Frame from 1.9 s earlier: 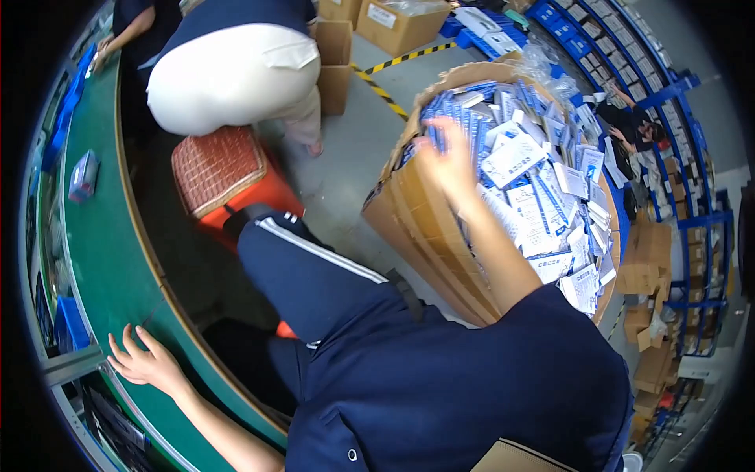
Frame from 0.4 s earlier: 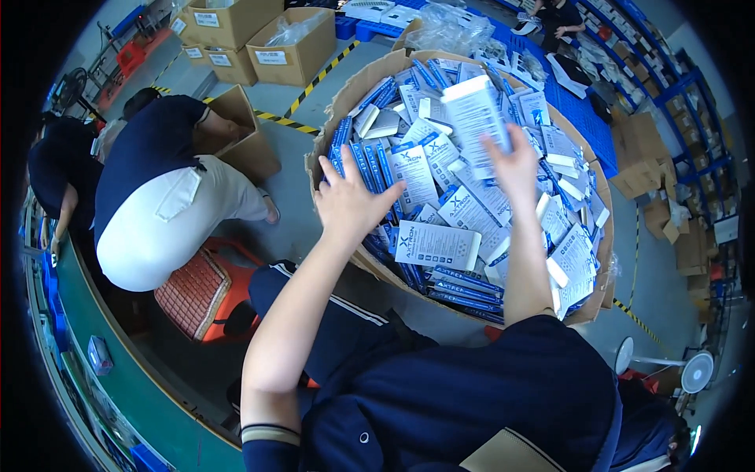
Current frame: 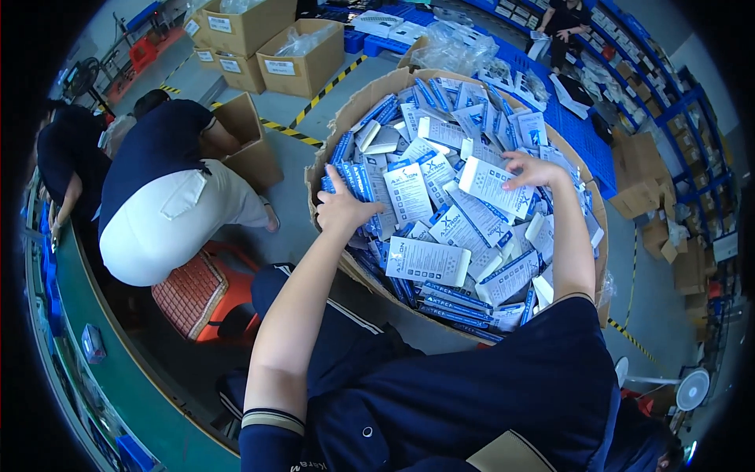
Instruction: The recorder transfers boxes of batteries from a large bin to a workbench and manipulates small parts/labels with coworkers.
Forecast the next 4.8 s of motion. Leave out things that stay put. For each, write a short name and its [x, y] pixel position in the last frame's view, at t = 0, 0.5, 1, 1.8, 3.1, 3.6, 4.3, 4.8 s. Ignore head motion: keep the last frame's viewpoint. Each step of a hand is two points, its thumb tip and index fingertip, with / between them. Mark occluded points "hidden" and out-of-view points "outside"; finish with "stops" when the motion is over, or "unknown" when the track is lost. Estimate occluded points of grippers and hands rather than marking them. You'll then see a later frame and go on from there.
stack of blue-white battery boxes: [354, 189] [349, 171] [437, 266] [401, 238] hidden outside stops
bunch of blue-white battery boxes: [495, 189] [516, 205] [487, 176] [486, 213] [446, 220] [227, 352] outside outside
bunch of blue-white battery boxes: hidden hidden hidden hidden hidden hidden [441, 194] [395, 209]
left hand: [381, 209]/[324, 171] [367, 188]/[305, 155] [416, 283]/[420, 216] [394, 274]/[379, 206] [303, 380]/[266, 343] [256, 364]/[209, 341] outside outside
right hand: [504, 191]/[505, 182] [525, 214]/[533, 198] [491, 177]/[490, 173] [488, 211]/[487, 186] [460, 237]/[447, 201] [353, 314]/[324, 261] [434, 207]/[430, 189] [391, 224]/[392, 198]

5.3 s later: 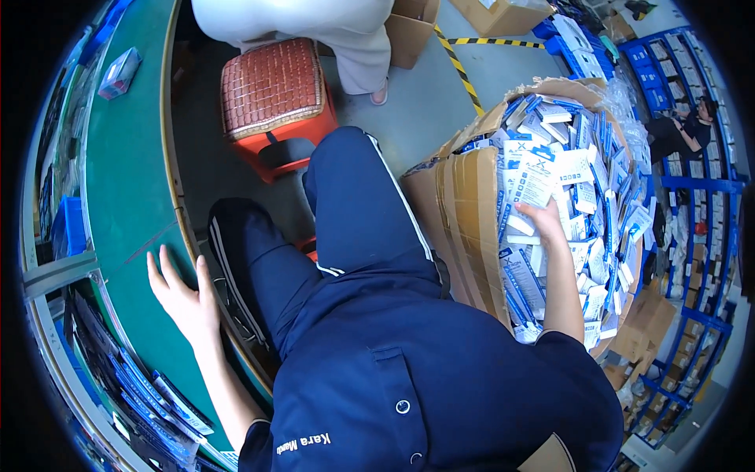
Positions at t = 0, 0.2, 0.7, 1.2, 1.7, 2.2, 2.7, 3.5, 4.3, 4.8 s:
bunch of blue-white battery boxes: [531, 183] [583, 177] [643, 155] [443, 127] [95, 296] [103, 367] [96, 333] [95, 349] stops
bunch of blue-white battery boxes: hidden hidden hidden hidden hidden hidden hidden [532, 234] [509, 187] [539, 147]
left hand: [194, 261]/[161, 247] [209, 243]/[175, 219] [422, 228]/[428, 153] [454, 261]/[258, 161] [156, 338]/[94, 362] [121, 406]/[104, 382] [104, 351]/[90, 348] [242, 228]/[232, 205] [249, 229]/[240, 203] [255, 236]/[249, 210]
right hand: [516, 205]/[526, 189] [572, 183]/[586, 173] [647, 177]/[653, 164] [457, 225]/[462, 129] [180, 325]/[138, 311] [283, 235]/[259, 217] [525, 246]/[548, 203] [540, 262]/[553, 228] [490, 207]/[498, 189] [540, 174]/[558, 156]

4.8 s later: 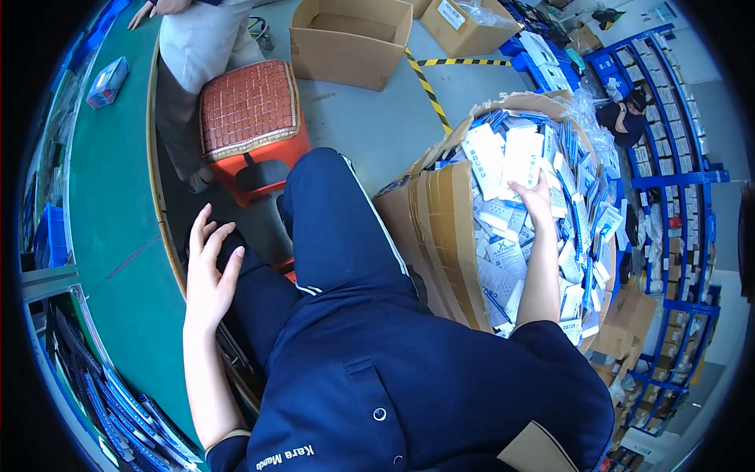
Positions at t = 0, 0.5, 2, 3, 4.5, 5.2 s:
bunch of blue-white battery boxes: [507, 159] [486, 164] [503, 151] [524, 134] [74, 362] [89, 355]
left hand: [237, 252]/[232, 225] [249, 265]/[242, 237] [255, 273]/[251, 244] [429, 282]/[376, 119] [88, 352]/[71, 364] [172, 268]/[148, 242]
right hand: [509, 185]/[526, 167] [476, 180]/[523, 185] [505, 159]/[541, 175] [484, 233]/[510, 168] [474, 192]/[483, 193] [454, 173]/[470, 156]

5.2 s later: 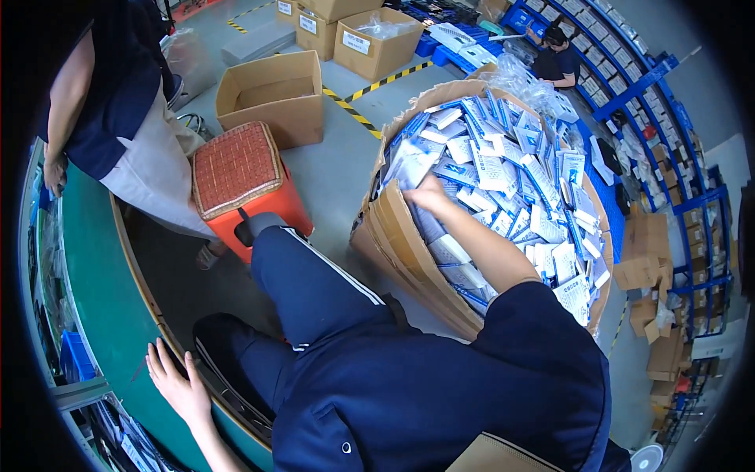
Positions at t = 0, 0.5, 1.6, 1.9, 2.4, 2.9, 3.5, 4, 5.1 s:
bunch of blue-white battery boxes: [413, 165] [484, 240] [468, 265] [469, 261] [458, 263] [446, 171] [459, 107] [259, 130] outside
right hand: [402, 191]/[414, 168] [496, 254]/[483, 218] [460, 264]/[449, 221] [466, 259]/[449, 224] [455, 267]/[443, 247] [462, 205]/[454, 177] [473, 145]/[477, 107] [319, 178]/[291, 84] outside

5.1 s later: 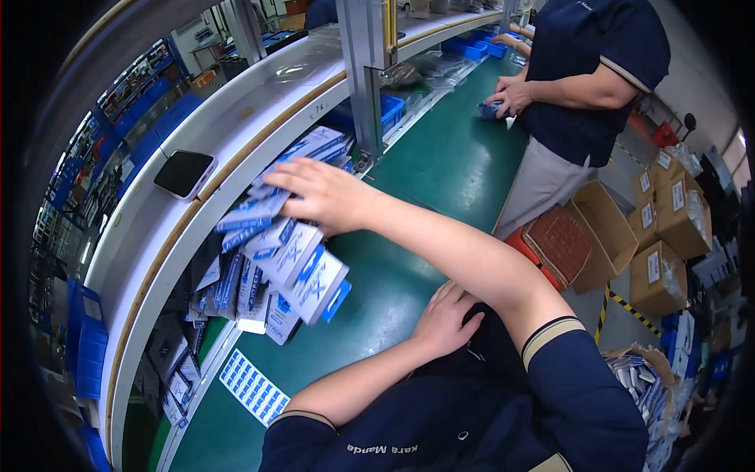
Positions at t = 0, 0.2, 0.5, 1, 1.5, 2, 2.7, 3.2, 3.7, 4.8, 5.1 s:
bunch of blue-white battery boxes: [289, 248] [283, 234] [269, 217] [296, 212] hidden hidden hidden hidden hidden hidden hidden
stack of blue-white battery boxes: hidden hidden hidden hidden hidden [545, 456] [600, 415] [569, 426] [567, 425] [567, 415] [587, 394]
left hand: [479, 316]/[480, 296] [458, 300]/[453, 292] [340, 236]/[319, 214] [261, 253]/[254, 288] [447, 280]/[423, 281] [486, 347]/[493, 339] [481, 340]/[491, 325] [482, 344]/[491, 329] [491, 345]/[500, 331] stops
right hand: [310, 228]/[284, 212] [304, 212]/[280, 190] [290, 203]/[269, 183] [362, 219]/[351, 207] [606, 417]/[623, 414] [536, 470]/[557, 461] [592, 441]/[602, 434] [589, 430]/[593, 440] [563, 424]/[575, 435] [563, 421]/[587, 432] [582, 392]/[602, 405]

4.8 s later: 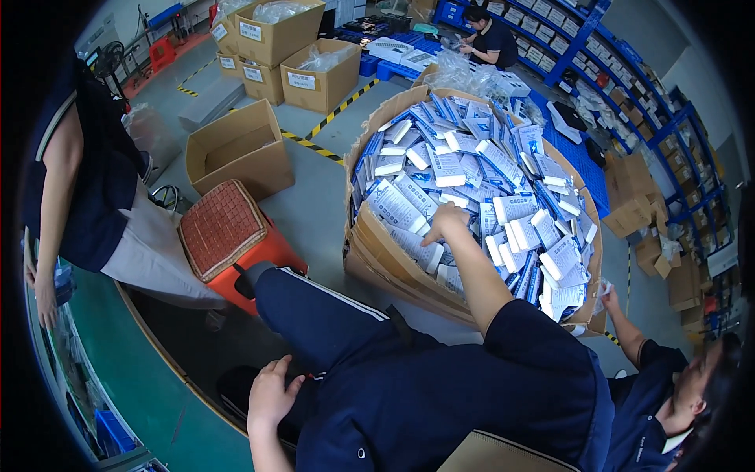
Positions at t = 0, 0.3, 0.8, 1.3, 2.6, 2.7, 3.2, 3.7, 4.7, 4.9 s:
stack of blue-white battery boxes: [415, 238] [397, 210] [422, 196] [389, 221] [308, 290] [285, 312] [217, 333] [223, 334] [226, 337] [223, 346]
bunch of blue-white battery boxes: hidden hidden hidden hidden hidden hidden [463, 158] [468, 165] [436, 101] [383, 89]
right hand: [421, 247]/[446, 209] [392, 218]/[417, 187] [421, 212]/[419, 198] [390, 244]/[395, 231] [371, 305]/[327, 246] [385, 242]/[363, 199] [451, 186]/[433, 156] [463, 190]/[453, 169] [430, 164]/[437, 147] [383, 153]/[383, 131]

